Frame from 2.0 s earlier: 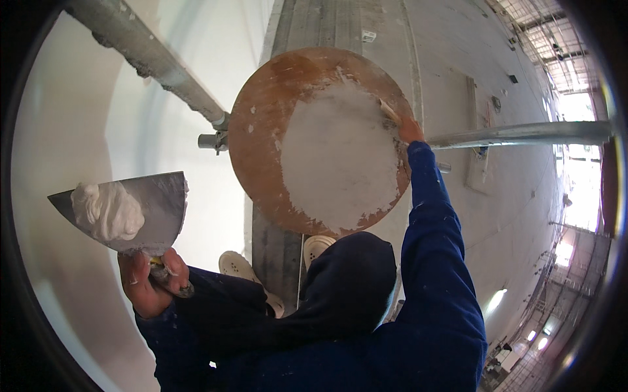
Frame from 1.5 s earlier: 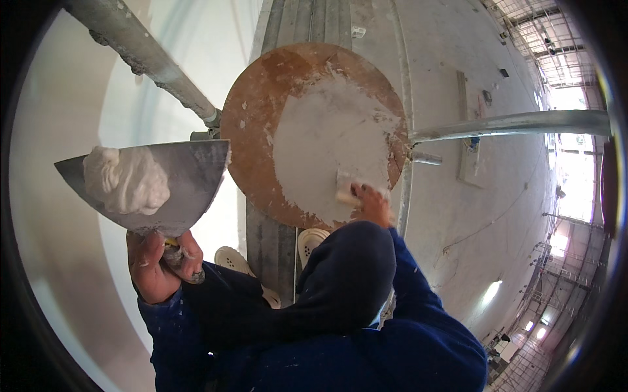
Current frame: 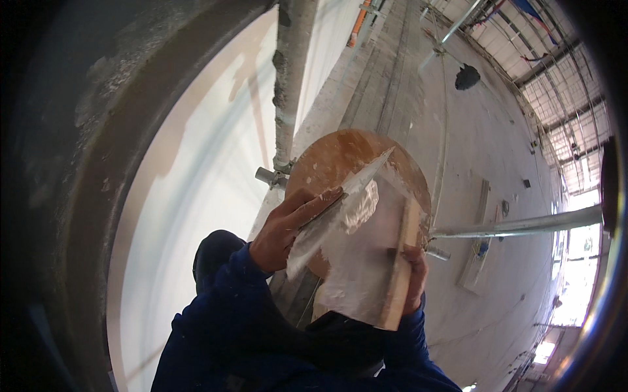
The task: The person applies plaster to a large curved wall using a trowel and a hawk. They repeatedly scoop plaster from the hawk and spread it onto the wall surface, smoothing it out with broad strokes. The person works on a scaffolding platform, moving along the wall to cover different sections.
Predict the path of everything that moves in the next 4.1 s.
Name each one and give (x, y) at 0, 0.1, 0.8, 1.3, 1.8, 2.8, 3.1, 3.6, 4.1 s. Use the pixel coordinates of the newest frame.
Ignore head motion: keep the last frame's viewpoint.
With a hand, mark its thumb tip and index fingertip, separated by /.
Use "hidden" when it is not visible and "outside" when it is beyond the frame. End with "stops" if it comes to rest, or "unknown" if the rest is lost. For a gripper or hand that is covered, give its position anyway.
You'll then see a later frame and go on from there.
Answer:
wide triangular putty knife: (329, 218) (340, 222) (342, 215) (353, 224) (317, 182) (311, 167) (336, 203) (354, 220) (296, 183)
rectangular trowel with wooden grip: (373, 255) (366, 261) (446, 222) (445, 238) (397, 225) (403, 244) (430, 216) (417, 253) (363, 253)
left hand: (325, 228)/(334, 194) (322, 230)/(341, 198) (316, 249)/(324, 247) (334, 253)/(342, 254) (309, 230)/(321, 214) (303, 200)/(309, 186) (313, 236)/(324, 232) (318, 248)/(336, 254) (312, 226)/(314, 214)
right hand: (407, 250)/(389, 237) (397, 255)/(378, 244) (453, 251)/(454, 224) (426, 275)/(435, 250) (402, 255)/(406, 233) (430, 250)/(422, 231) (428, 248)/(432, 229) (382, 268)/(388, 247) (403, 248)/(385, 230)

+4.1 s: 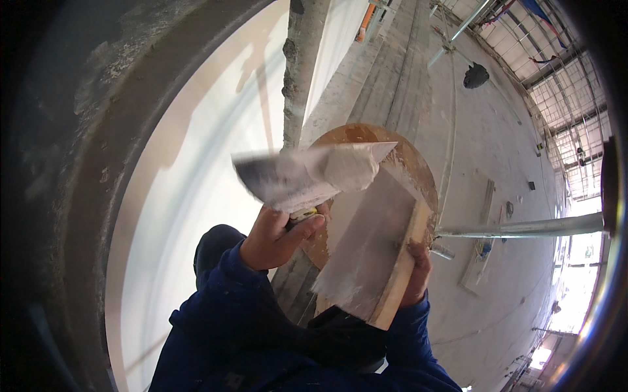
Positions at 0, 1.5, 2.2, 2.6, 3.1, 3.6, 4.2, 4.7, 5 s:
wide triangular putty knife: (306, 176) (349, 340) hidden hidden hidden hidden hidden hidden hidden
rectangular trowel with wooden grip: (373, 250) (492, 288) hidden hidden hidden hidden hidden hidden hidden
left hand: (323, 222)/(325, 209) (334, 380)/(322, 351) unknown
right hand: (414, 246)/(395, 227) (496, 317)/(491, 298) unknown

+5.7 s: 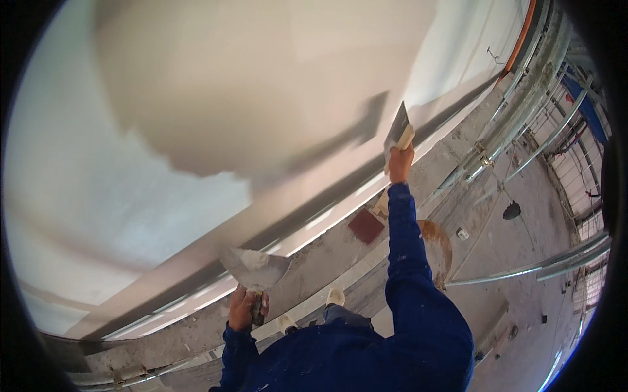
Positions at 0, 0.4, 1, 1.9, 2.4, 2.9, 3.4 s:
wide triangular putty knife: (255, 270) (246, 283) (222, 297) (216, 310) (222, 295) (230, 295) (218, 302)
rectangular trowel with wooden grip: (399, 133) (403, 97) (317, 149) (269, 303) (328, 235) (405, 102) (335, 151)
left hand: (251, 291)/(259, 283) (247, 303)/(257, 304) (218, 316)/(228, 313) (215, 332)/(222, 334) (223, 315)/(230, 308) (233, 316)/(239, 312) (218, 323)/(227, 321)
right hand: (394, 149)/(399, 139) (395, 115)/(406, 96) (312, 172)/(323, 144) (272, 319)/(266, 298) (329, 248)/(338, 230) (396, 122)/(407, 107) (325, 174)/(340, 148)

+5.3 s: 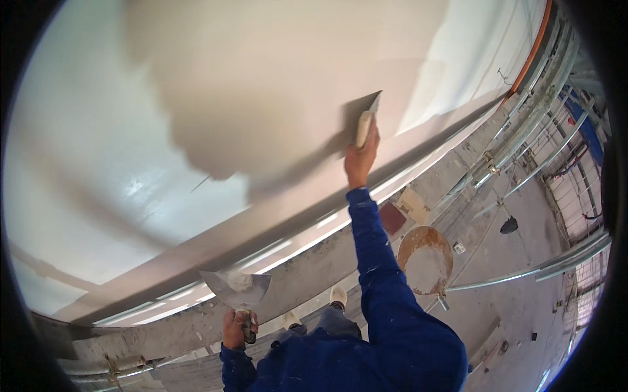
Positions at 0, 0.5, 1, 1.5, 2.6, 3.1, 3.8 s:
wide triangular putty knife: (238, 291) (228, 299) (227, 297) (257, 282) (274, 264) (285, 251) (282, 257)
rectangular trowel with wooden grip: (367, 119) (297, 232) (297, 290) (288, 297) (430, 111) (436, 113) (439, 108)
left hand: (241, 311)/(248, 309) (228, 324)/(237, 329) (226, 325)/(234, 323) (247, 286)/(252, 274) (282, 283)/(280, 284) (293, 267)/(290, 268) (293, 271)/(290, 271)
right hand: (360, 144)/(378, 117) (301, 264)/(303, 244) (294, 307)/(286, 286) (307, 303)/(292, 290) (422, 126)/(430, 116) (430, 130)/(436, 120) (433, 124)/(439, 114)

